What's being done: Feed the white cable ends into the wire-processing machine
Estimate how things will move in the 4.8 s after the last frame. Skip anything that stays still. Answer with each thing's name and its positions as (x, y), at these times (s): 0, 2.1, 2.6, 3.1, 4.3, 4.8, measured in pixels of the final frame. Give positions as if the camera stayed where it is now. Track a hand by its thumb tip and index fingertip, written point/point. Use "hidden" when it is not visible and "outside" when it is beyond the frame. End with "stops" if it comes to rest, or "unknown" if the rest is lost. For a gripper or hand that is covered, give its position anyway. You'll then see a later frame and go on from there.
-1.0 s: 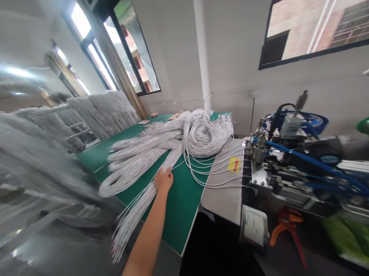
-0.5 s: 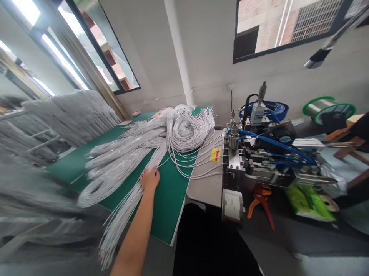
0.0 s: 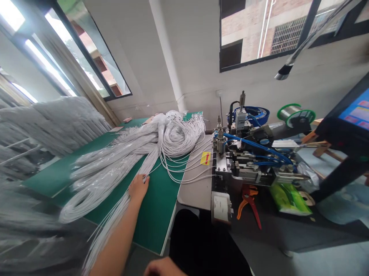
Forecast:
bundle of white cables: (143, 172) (148, 218) (176, 189) (193, 180) (182, 180) (183, 181)
left hand: (147, 177)/(145, 176) (151, 228)/(147, 248) unknown
right hand: outside (199, 204)/(200, 209) (177, 200)/(172, 202) (206, 192)/(205, 197) (233, 210)/(235, 214) (231, 209)/(229, 209)

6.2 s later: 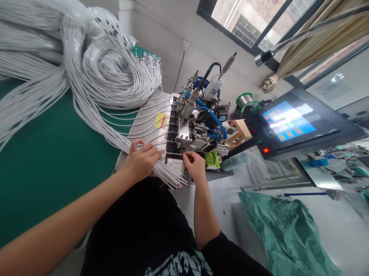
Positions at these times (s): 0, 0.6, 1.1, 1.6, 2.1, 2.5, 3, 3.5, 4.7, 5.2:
single white cable: (173, 153) (172, 153) (170, 132) stops
single white cable: hidden hidden hidden (172, 171) (175, 153) (173, 155) (174, 152) (173, 152) (170, 142) (170, 142)
left hand: (156, 157)/(163, 153) (156, 157)/(163, 153) (156, 157)/(163, 153) (160, 157)/(165, 154) (161, 155)/(162, 156) (160, 156)/(163, 157) (158, 154)/(167, 153) (157, 155)/(166, 152) (160, 158)/(166, 155) (162, 159)/(171, 152)
right hand: (185, 156)/(182, 156) (183, 154)/(184, 158) (188, 157)/(187, 163) (181, 180)/(182, 183) (187, 150)/(184, 151) (187, 151)/(183, 152) (184, 153)/(184, 156) (182, 153)/(184, 158) (184, 161)/(185, 164) (183, 149)/(182, 156)

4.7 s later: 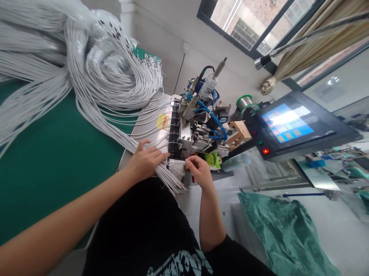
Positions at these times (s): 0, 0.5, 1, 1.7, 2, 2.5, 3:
right hand: (187, 161)/(187, 165) (186, 150)/(184, 157) (186, 153)/(185, 157) stops

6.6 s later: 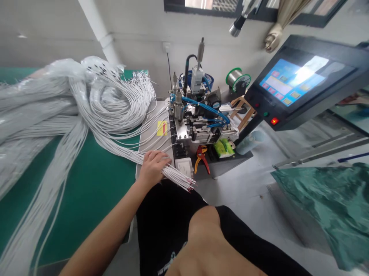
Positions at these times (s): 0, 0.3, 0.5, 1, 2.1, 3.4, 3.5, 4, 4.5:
single white cable: hidden hidden (181, 170) (181, 161) (178, 154) (172, 147) stops
single white cable: hidden hidden hidden hidden hidden hidden hidden (184, 170) (184, 159)

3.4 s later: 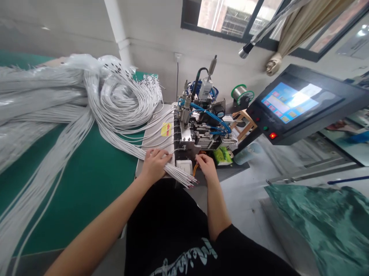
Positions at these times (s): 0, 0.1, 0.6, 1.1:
single white cable: hidden hidden (184, 172) (185, 161)
left hand: (168, 161)/(173, 157) (169, 161)/(173, 157) (170, 164)/(175, 159) (171, 167)/(179, 163)
right hand: (196, 156)/(196, 162) (198, 158)/(197, 164) (194, 177)/(193, 179) (195, 157)/(193, 157)

